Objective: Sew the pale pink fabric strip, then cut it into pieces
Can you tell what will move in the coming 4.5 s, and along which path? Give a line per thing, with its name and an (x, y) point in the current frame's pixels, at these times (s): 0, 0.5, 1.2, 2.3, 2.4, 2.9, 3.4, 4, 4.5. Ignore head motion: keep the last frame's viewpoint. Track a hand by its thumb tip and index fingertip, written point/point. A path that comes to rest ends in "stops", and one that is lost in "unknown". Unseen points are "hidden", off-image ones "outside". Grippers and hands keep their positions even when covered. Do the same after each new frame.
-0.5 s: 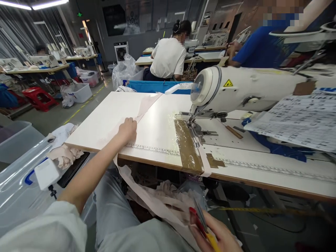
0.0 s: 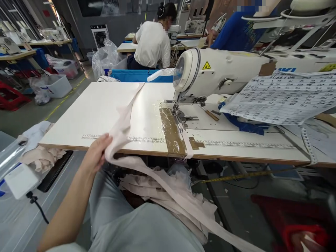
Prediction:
yellow and red handled scissors: (186, 208) (183, 214) (155, 201) (167, 201) (174, 200) (171, 199) (164, 196) (161, 198) (157, 198)
pale pink fabric strip: (163, 183) (158, 188) (147, 191) hidden hidden hidden hidden hidden hidden
pale pink fabric strip: (128, 112) (134, 127) (134, 130) (135, 130) (132, 129) (117, 124) stops
left hand: (115, 137)/(118, 140) (133, 192)/(133, 198) (131, 190)/(133, 198) (129, 165)/(130, 167) (121, 168)/(123, 172) (139, 187)/(141, 188) (137, 184)/(138, 190) (136, 184)/(137, 192) (136, 185)/(136, 195)

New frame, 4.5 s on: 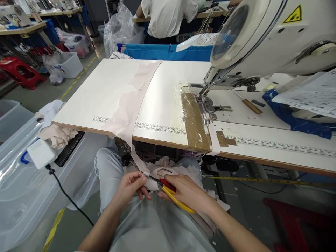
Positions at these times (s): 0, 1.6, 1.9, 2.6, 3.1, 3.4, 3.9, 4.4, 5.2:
yellow and red handled scissors: (169, 190) hidden (223, 222) (167, 187) (164, 187) (163, 187) (188, 196) (192, 200) (183, 198)
pale pink fabric strip: (131, 105) (198, 199) (173, 188) (156, 192) (151, 188) (149, 185) hidden hidden hidden
pale pink fabric strip: hidden (147, 106) (144, 114) (143, 115) (143, 115) (143, 115) (140, 118) (144, 193) (159, 184)
left hand: (149, 176)/(147, 185) (139, 154)/(138, 157) (146, 176)/(145, 182) (141, 178)/(142, 184) (141, 178)/(142, 185) (139, 176)/(140, 180) (137, 158)/(137, 164) (156, 189)/(159, 185) (158, 177)/(155, 184)

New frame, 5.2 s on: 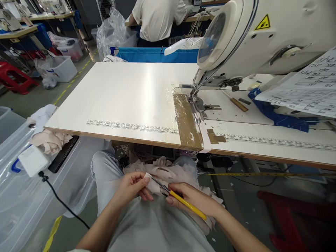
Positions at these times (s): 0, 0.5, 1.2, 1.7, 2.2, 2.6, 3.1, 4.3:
yellow and red handled scissors: (177, 197) (173, 194) (168, 186) (212, 209) (271, 240) (187, 183) (175, 189) (167, 190)
pale pink fabric strip: (153, 184) (151, 183) (154, 182) (218, 179) (166, 178) (159, 189) (150, 186) (146, 184)
left hand: (153, 177)/(150, 185) (150, 175)/(148, 183) (156, 180)/(153, 181) (128, 155)/(129, 158) (126, 157)/(131, 157) (149, 195)/(146, 211) (147, 176)/(146, 182) (145, 174)/(141, 182)
right hand: (165, 199)/(180, 199) (161, 196)/(177, 198) (157, 187)/(167, 188) unknown

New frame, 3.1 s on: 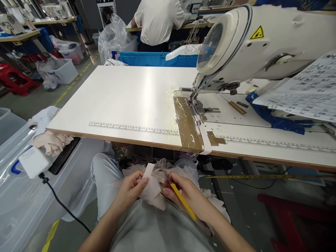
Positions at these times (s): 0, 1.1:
yellow and red handled scissors: (176, 190) (169, 192)
right hand: (162, 188)/(171, 190) (160, 194)/(175, 194)

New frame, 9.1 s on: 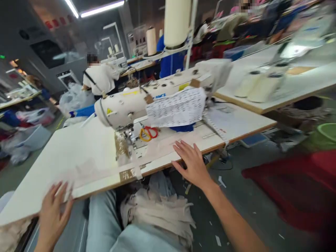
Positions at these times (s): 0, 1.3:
left hand: (74, 195)/(72, 180) (137, 221)/(148, 226)
right hand: (173, 160)/(172, 147) (146, 193)/(148, 203)

